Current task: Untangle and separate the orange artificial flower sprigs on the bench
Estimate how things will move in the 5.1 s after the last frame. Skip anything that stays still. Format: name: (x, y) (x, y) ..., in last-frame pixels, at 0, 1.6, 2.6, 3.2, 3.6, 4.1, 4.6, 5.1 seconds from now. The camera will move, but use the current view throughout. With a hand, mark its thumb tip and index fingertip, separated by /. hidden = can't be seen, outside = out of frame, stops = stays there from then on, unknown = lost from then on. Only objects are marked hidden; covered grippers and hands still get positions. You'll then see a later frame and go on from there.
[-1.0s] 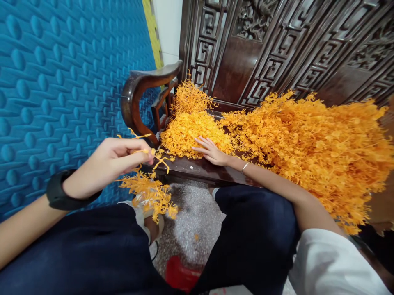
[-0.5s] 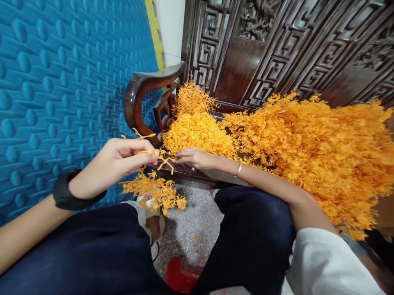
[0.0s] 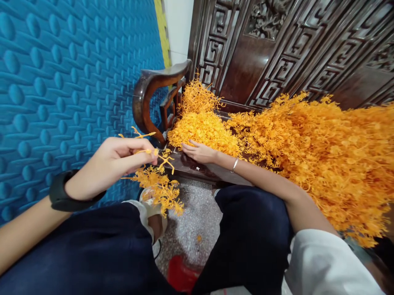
orange artificial flower sprig: (158, 182) (146, 195) (154, 182) (159, 185) (172, 186) (170, 185) (176, 181) (173, 182)
left hand: (155, 156)/(155, 165) (160, 143)/(156, 154) (164, 142)/(159, 154) (176, 140)/(175, 149) (186, 147)/(183, 158) (189, 153)/(186, 153) (181, 142)/(179, 144) (159, 114)/(193, 131)
right hand: (191, 156)/(183, 156) (196, 187)/(189, 196) (174, 219)/(174, 220) (209, 134)/(210, 120) (190, 151)/(187, 153) (191, 149)/(192, 147) (209, 132)/(209, 133) (211, 132)/(206, 133)

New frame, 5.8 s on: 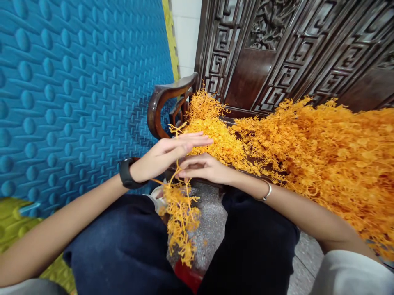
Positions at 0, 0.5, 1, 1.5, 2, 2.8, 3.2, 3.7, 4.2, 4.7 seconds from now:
orange artificial flower sprig: (179, 205) (201, 173) (208, 152) (201, 162) (186, 168) (192, 182) (195, 189) (169, 181) (183, 174) (176, 178)
left hand: (193, 147)/(213, 144) (164, 125)/(179, 137) (179, 139)/(192, 154) (201, 171)/(202, 138) (196, 146)/(178, 146) unknown
right hand: (179, 177)/(177, 179) (202, 143)/(205, 150) (224, 121)/(222, 129) (219, 128)/(202, 130) (230, 115)/(211, 114) (219, 143)/(218, 140) (198, 161)/(196, 154) (224, 132)/(228, 128) (212, 133)/(213, 128) (196, 151)/(204, 148)

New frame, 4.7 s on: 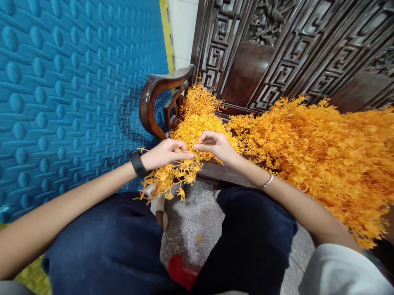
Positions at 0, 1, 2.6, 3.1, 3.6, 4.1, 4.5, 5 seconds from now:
orange artificial flower sprig: (171, 175) (178, 164) (163, 167) (168, 167) (165, 169) (161, 182) (184, 174) (182, 192)
left hand: (195, 156)/(186, 158) (196, 144)/(197, 143) (178, 144)/(175, 146) (179, 144)/(174, 146) (180, 146)/(181, 147) (184, 162)/(185, 157) (203, 148)/(194, 156) (203, 160)/(194, 169)
right hand: (193, 147)/(201, 144) (206, 138)/(200, 133) (170, 213)/(169, 209) (191, 213)/(189, 213) (210, 123)/(211, 117) (189, 164)/(197, 158) (203, 137)/(212, 136) (223, 108)/(227, 108)

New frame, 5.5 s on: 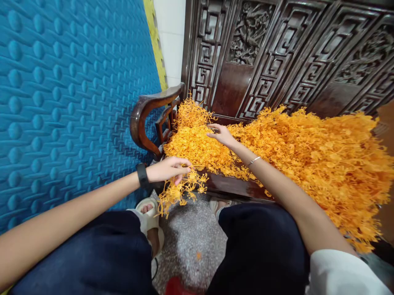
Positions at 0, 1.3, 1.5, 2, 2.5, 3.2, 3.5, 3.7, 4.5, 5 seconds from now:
orange artificial flower sprig: (181, 188) (165, 182) (168, 183) (175, 197) (168, 180) (168, 181) (168, 183) (166, 183) (170, 191) (170, 183)
left hand: (193, 171)/(194, 174) (187, 152)/(185, 155) (188, 153)/(181, 157) (191, 160)/(183, 165) (181, 153)/(177, 155) (189, 154)/(185, 155) (186, 155)/(181, 155) (185, 156)/(181, 157) (189, 161)/(185, 164) (181, 153)/(180, 153)
right hand: (205, 134)/(206, 129) (200, 150)/(201, 148) (202, 147)/(203, 146) (212, 128)/(212, 126) (180, 150)/(180, 149) (189, 145)/(192, 146) (184, 149)/(188, 147) (185, 154)/(188, 148) (209, 134)/(208, 129) (185, 151)/(185, 146)

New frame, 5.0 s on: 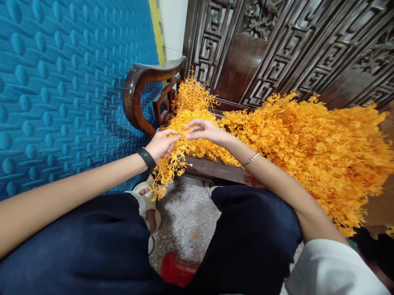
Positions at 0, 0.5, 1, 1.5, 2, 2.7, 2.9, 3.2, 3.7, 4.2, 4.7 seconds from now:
left hand: (182, 137)/(181, 137) (185, 136)/(182, 139) (188, 134)/(185, 136) (182, 132)/(180, 136) (181, 127)/(184, 130) (184, 133)/(183, 137) (182, 130)/(184, 134) (179, 125)/(177, 128) (181, 125)/(171, 134) (193, 136)/(194, 139) (192, 142)/(194, 147)
right hand: (186, 134)/(186, 130) (190, 134)/(192, 133) (193, 125)/(198, 128) (211, 119)/(210, 115) (186, 131)/(186, 128) (219, 117)/(220, 114) (212, 122)/(212, 115) (197, 139)/(193, 124) (187, 141)/(192, 138) (200, 120)/(206, 118) (215, 114)/(217, 111)

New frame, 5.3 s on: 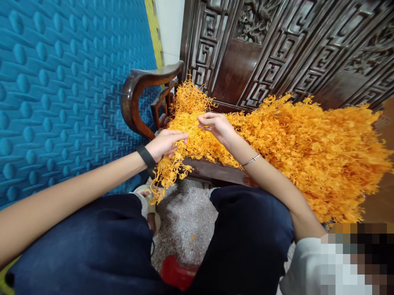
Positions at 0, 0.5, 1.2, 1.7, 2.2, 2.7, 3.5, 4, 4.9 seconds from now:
orange artificial flower sprig: (169, 171) (177, 167) (178, 178) (174, 173) (178, 170) (178, 174) (171, 177) (169, 177) (170, 174)
left hand: (190, 136)/(186, 144) (193, 132)/(189, 138) (196, 135)/(201, 143) (184, 133)/(182, 135) (188, 136)/(179, 143) (187, 130)/(176, 133) (178, 136)/(178, 139) (179, 136)/(181, 140) (177, 133)/(173, 139)
right hand: (197, 119)/(200, 120) (201, 112)/(203, 113) (209, 111)/(209, 112) (194, 123)/(197, 113) (183, 134)/(190, 137) (188, 124)/(191, 127) (209, 125)/(210, 122) (179, 140)/(186, 137) (214, 121)/(221, 120)

